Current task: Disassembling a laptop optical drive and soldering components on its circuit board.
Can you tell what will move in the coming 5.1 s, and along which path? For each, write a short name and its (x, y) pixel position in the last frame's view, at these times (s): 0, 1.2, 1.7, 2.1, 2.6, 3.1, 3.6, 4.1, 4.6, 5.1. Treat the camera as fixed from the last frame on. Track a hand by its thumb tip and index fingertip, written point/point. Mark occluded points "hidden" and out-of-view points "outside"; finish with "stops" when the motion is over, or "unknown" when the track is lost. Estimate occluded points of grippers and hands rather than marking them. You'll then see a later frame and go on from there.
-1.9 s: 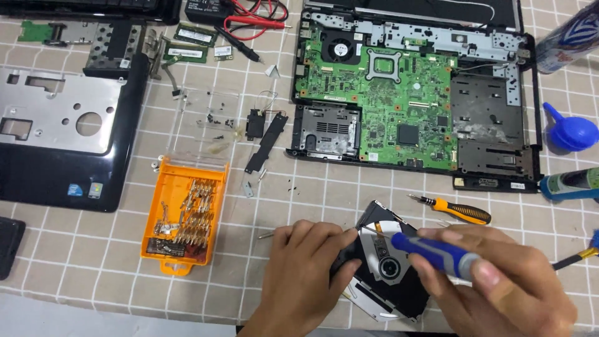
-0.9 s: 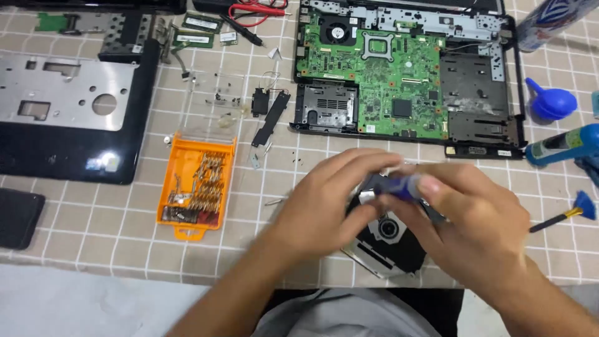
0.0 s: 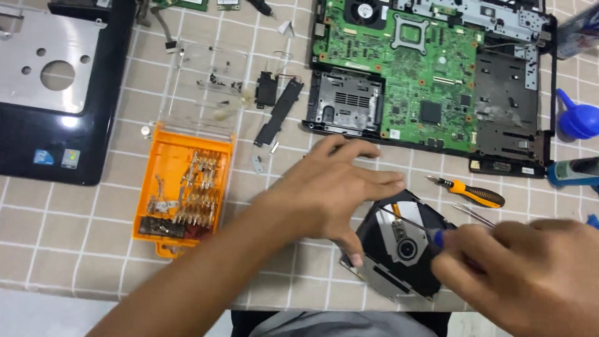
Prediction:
black and silver laptop optical drive: (401, 245) (400, 240) (407, 242) (418, 241) (423, 247) (434, 248) (442, 246) (433, 247) (415, 246) (406, 240)
blue-handled screwdriver: (436, 237) (450, 209) (427, 232) (456, 210) (440, 233) (551, 239) (541, 214) (547, 214) (539, 213) (539, 213)
metal tweezers: (474, 214) (474, 214) (474, 214) (474, 214) (474, 214) (474, 214) (474, 214) (475, 215) (419, 230) (417, 224)
left hand: (360, 270)/(404, 184) (368, 273)/(396, 182) (375, 273)/(401, 183) (378, 274)/(406, 182) (381, 274)/(412, 186) (381, 262)/(436, 177) (390, 262)/(434, 174) (391, 224)/(430, 174) (385, 237)/(423, 177) (380, 236)/(420, 177)
right hand: (446, 278)/(456, 256) (457, 217)/(457, 218) (438, 242)/(458, 259) (461, 228)/(453, 221) (468, 252)/(441, 227) (552, 258)/(570, 249) (537, 237)/(532, 222) (491, 225)/(499, 216) (435, 235)/(442, 236) (417, 219)/(420, 224)

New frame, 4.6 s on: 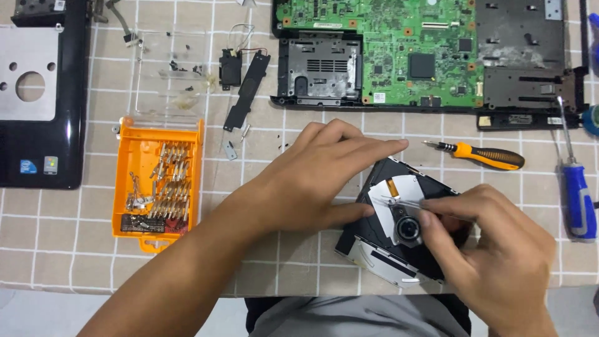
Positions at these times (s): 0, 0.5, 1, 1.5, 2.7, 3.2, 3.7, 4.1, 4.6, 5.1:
black and silver laptop optical drive: (401, 223) (391, 217) (389, 213) (391, 216) (398, 214) (390, 212) (380, 213) (381, 213) (381, 210) (382, 208)
orange and black precision screwdriver: (477, 154) (477, 154) (477, 154) (477, 154) (477, 154) (471, 165) (417, 174) (412, 166) (392, 156) (394, 156)
metal tweezers: (412, 205) (407, 199) (401, 190) (385, 186) (553, 177) stops
left hand: (368, 216)/(403, 143) (365, 215)/(401, 144) (366, 211)/(398, 141) (366, 214)/(400, 136) (355, 179)/(402, 136) (356, 176)/(393, 121) (355, 175)/(392, 122) (357, 179)/(393, 125) (360, 184)/(391, 125) (349, 178)/(389, 124)
right hand: (424, 209)/(433, 209) (405, 192)/(408, 198) (403, 188)/(406, 195) (403, 189)/(401, 196) (508, 177)/(536, 139) (466, 169)/(468, 150) (414, 181)/(415, 164) (419, 185)/(427, 149) (413, 170)/(420, 147) (417, 170)/(424, 152)

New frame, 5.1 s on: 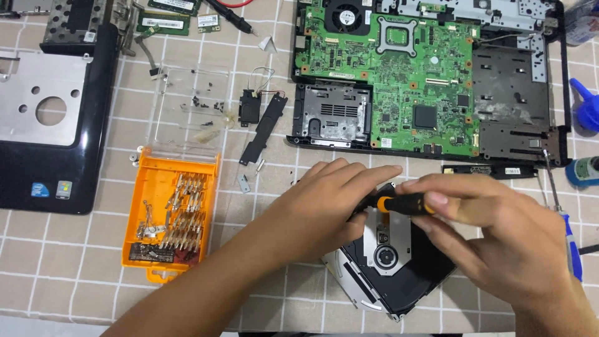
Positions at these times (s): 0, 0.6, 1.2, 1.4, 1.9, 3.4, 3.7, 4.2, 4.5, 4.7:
right hand: (422, 219)/(430, 205) (424, 211)/(433, 192) (433, 222)/(437, 196) (412, 227)/(432, 211) (397, 221)/(429, 204) (416, 216)/(440, 211) (416, 216)/(437, 207) (401, 219)/(432, 209) (406, 216)/(431, 205) (404, 219)/(437, 207)

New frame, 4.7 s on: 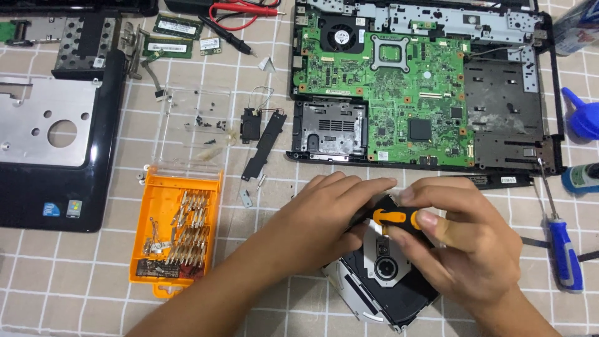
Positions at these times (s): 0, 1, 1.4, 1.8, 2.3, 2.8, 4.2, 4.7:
black and silver laptop optical drive: (384, 262) (384, 265) (385, 265) (390, 265) (400, 265) (398, 272) (409, 269) (474, 186)
orange and black precision screwdriver: (393, 217) (391, 223) (390, 222) (424, 221) (551, 206) (490, 232) (483, 239) (480, 248)
left hand: (357, 233)/(391, 185) (359, 231)/(392, 184) (360, 235)/(394, 187) (365, 232)/(396, 186) (374, 243)/(391, 191) (374, 227)/(396, 201) (406, 214)/(402, 212) (424, 161)/(424, 143)
right hand: (398, 231)/(427, 220) (401, 236)/(421, 228) (402, 236)/(422, 230) (448, 241)/(492, 233) (586, 217)/(594, 189) (508, 263)/(533, 253) (476, 296)/(486, 261) (559, 170)/(546, 143)

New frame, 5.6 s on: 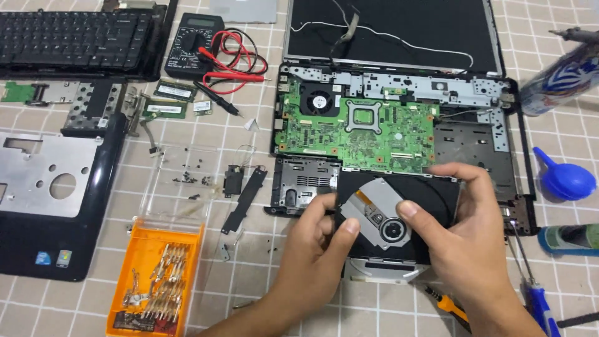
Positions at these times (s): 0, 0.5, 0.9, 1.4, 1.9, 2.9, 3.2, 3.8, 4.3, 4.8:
black and silver laptop optical drive: (393, 225) (394, 230) (399, 232) (396, 245) (396, 249) (396, 261) (396, 265) (395, 269) (393, 283) (361, 314)
left hand: (354, 221)/(357, 206) (346, 219)/(351, 212) (352, 228)/(358, 212) (352, 240)/(340, 177) (355, 245)/(343, 181) (356, 261)/(343, 204) (353, 261)/(342, 207) (347, 253)/(342, 201) (347, 231)/(356, 215) (360, 260)/(371, 249)
right hand: (402, 202)/(432, 172) (406, 208)/(440, 176) (419, 207)/(447, 178) (424, 208)/(431, 183) (422, 212)/(428, 187) (422, 218)/(425, 194) (423, 223)/(432, 199) (423, 229)/(434, 209) (428, 242)/(433, 229) (496, 200)/(505, 205)

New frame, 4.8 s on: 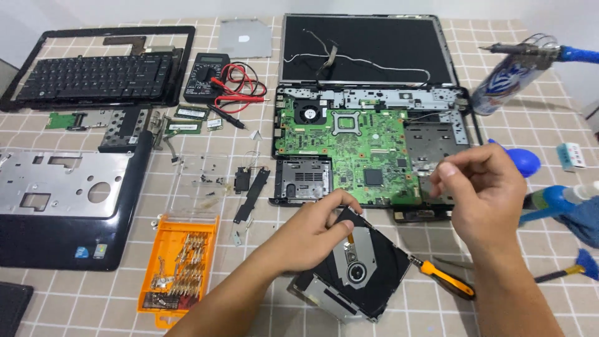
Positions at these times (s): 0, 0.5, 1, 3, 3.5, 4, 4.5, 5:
black and silver laptop optical drive: (354, 268) (357, 284) (375, 274) (355, 290) (358, 280) stops
blue-handled soldering iron: (554, 53) (554, 53) (571, 50) hidden (491, 194) (451, 200) (464, 197) (444, 208)
left hand: (349, 224)/(358, 218) (362, 247)/(347, 238) (351, 261)/(353, 261) (342, 249)/(355, 226) (346, 230)/(357, 219) (336, 246)/(343, 237) (347, 233)/(360, 216) (355, 249)/(366, 237)
right hand: (445, 166)/(451, 168) outside outside unknown

